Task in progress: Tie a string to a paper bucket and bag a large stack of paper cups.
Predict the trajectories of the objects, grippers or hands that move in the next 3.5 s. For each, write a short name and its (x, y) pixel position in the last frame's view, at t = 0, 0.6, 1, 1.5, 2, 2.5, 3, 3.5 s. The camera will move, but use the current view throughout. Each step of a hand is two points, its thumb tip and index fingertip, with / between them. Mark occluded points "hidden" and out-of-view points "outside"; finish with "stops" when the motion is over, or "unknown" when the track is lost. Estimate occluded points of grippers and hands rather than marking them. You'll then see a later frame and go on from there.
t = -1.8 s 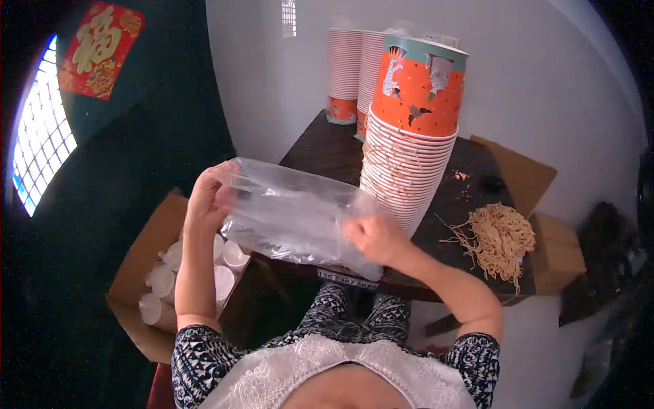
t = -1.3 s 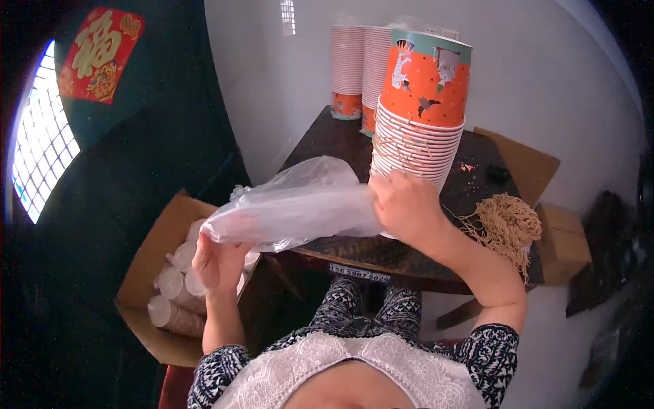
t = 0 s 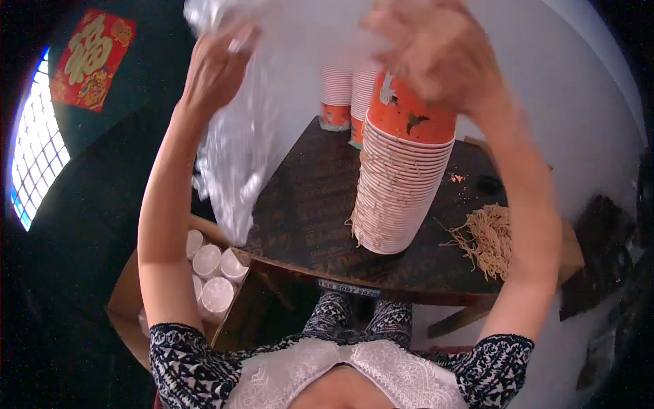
clear plastic bag: (245, 102) (338, 94) (348, 115) (419, 33) (414, 41) (409, 92) (407, 125) (402, 144)
left hand: (246, 38)/(250, 28) (389, 38)/(386, 47) (385, 23)/(374, 37) (399, 36)/(379, 41) (369, 43)/(365, 51) (357, 128)/(360, 121) (352, 189)/(355, 186) (341, 203)/(342, 194)
right hand: (387, 48)/(374, 32) (458, 74)/(455, 68) (458, 68)/(452, 69) (459, 66)/(469, 53) (471, 73)/(467, 72) (469, 133)/(467, 129) (440, 200)/(441, 196) (443, 220)/(434, 216)

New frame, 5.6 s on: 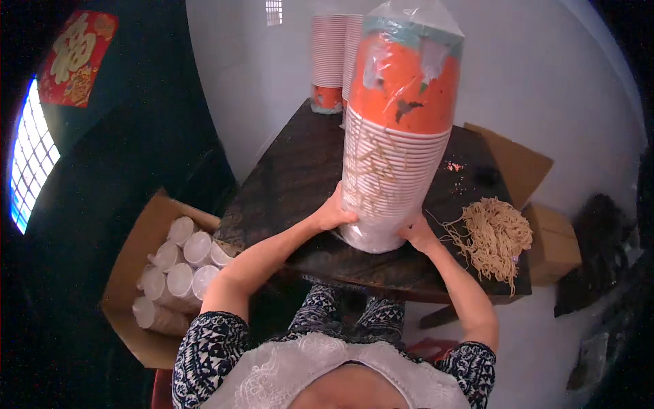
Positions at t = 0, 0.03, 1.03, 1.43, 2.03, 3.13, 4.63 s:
clear plastic bag: (396, 138) (394, 138) (355, 177) (353, 181) (351, 230) (336, 228) (356, 209)
stack of orange paper buckets with string handles: (396, 138) (394, 138) (353, 173) (354, 174) (342, 190) (342, 190) (349, 201)
left hand: (353, 219)/(354, 178) (354, 218)/(354, 178) (333, 193)/(349, 195) (350, 242)/(327, 208) (311, 304)/(322, 281) (335, 273)/(354, 280) (296, 349)/(290, 348)
right hand: (394, 235)/(401, 198) (393, 236)/(401, 198) (406, 186)/(397, 183) (391, 234)/(410, 198) (425, 327)/(403, 312) (335, 317)/(343, 281) (359, 244)/(354, 249)

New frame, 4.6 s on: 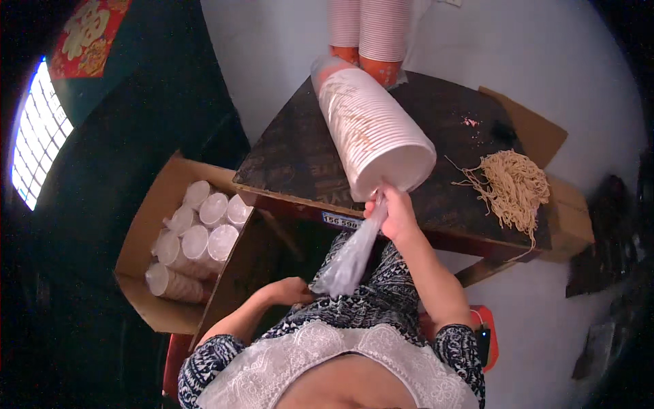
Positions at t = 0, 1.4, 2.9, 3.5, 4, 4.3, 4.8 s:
clear plastic bag: (376, 148) (379, 133) stops
stack of orange paper buckets with string handles: (372, 128) (385, 109) (383, 114) (382, 115) (388, 116) (385, 117) (383, 120)
left hand: (313, 301)/(306, 301) (404, 226)/(414, 219) (422, 202)/(419, 193) (413, 201)/(423, 192) (419, 200)/(423, 180) (425, 208)/(436, 200) (421, 205)/(433, 192)
right hand: (381, 181)/(376, 186) (438, 274)/(418, 280) (411, 254)/(413, 250) (447, 202)/(447, 207) (450, 194)/(457, 193) (424, 197)/(424, 192) (409, 208)/(409, 189)

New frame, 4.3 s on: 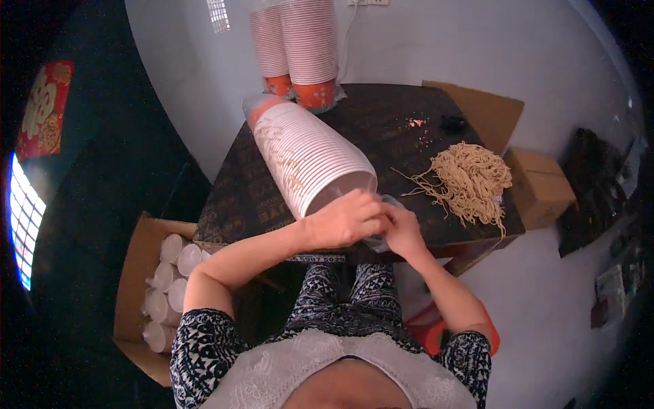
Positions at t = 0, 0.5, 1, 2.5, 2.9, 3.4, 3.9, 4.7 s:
left hand: (372, 232)/(381, 223) (369, 230)/(378, 215) (368, 204)/(371, 196) (365, 238)/(360, 227) (356, 231)/(342, 232) (350, 239)/(350, 243) (347, 252)/(356, 241) (358, 270)/(379, 237)
right hand: (376, 216)/(376, 211) (363, 230)/(360, 212) (368, 236)/(369, 230) (374, 224)/(376, 214) (376, 241)/(375, 239) (362, 263)/(357, 260) (348, 275)/(350, 260) (376, 238)/(382, 238)

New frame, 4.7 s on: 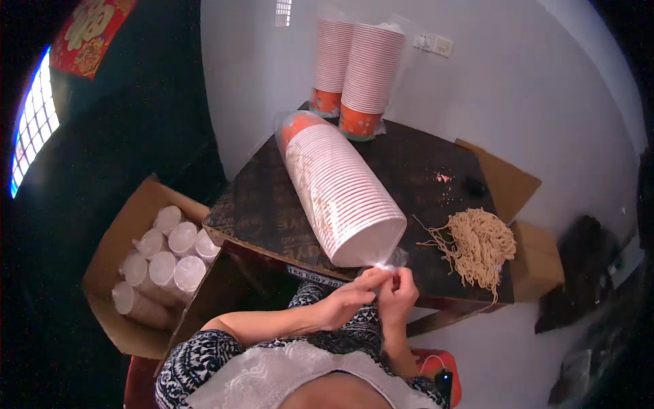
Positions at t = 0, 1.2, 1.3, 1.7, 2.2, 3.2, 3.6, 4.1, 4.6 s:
clear plastic bag: (342, 194) (335, 208) (338, 206) (333, 216) (322, 228) (335, 213) (337, 221) (340, 220) (243, 254)
stack of orange paper buckets with string handles: (339, 188) (333, 201) (336, 199) (334, 205) (324, 220) (336, 208) (338, 213) (338, 215) (243, 254)
left hand: (371, 297)/(393, 272) (354, 351)/(361, 316) (348, 357)/(355, 322) (301, 355)/(312, 337) (230, 316)/(235, 270) (295, 295)/(301, 287) (289, 288)/(284, 254) (321, 282)/(298, 226) (250, 333)/(224, 287)
right hand: (386, 272)/(392, 274) (347, 266)/(349, 233) (351, 259)/(359, 226) (339, 262)/(362, 230) (338, 282)/(372, 257) (358, 274)/(373, 243) (372, 277)/(390, 250) (376, 277)/(391, 243) (327, 292)/(318, 270)

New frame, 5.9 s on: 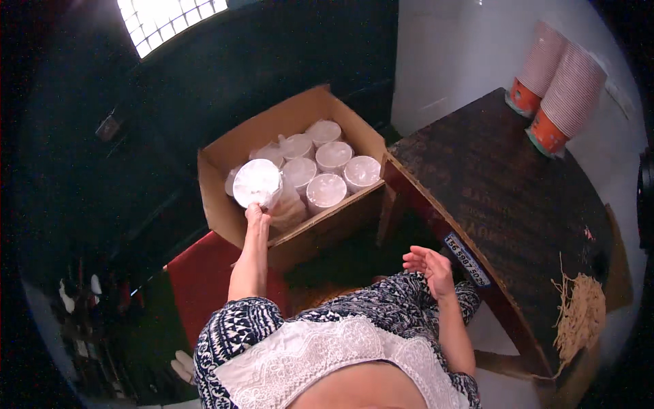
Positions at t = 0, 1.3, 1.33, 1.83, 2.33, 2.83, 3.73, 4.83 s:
bagged stack of orange paper buckets: (567, 99) (567, 99) (567, 99) (565, 100) (563, 96) (576, 164) (554, 206) (544, 197)
left hand: (257, 201)/(252, 194) (440, 82)/(444, 77) (467, 80)/(470, 74) (569, 63)/(574, 38) (581, 64)/(583, 50) (559, 182)/(568, 180) (519, 256)/(522, 245) (519, 249)/(516, 253)
right hand: (428, 252)/(412, 248) (515, 280)/(515, 270) (515, 281)/(515, 270) (512, 286)/(509, 276) (510, 288)/(510, 278) (541, 291)/(558, 282) (529, 273)/(526, 274) (568, 305)/(561, 309)

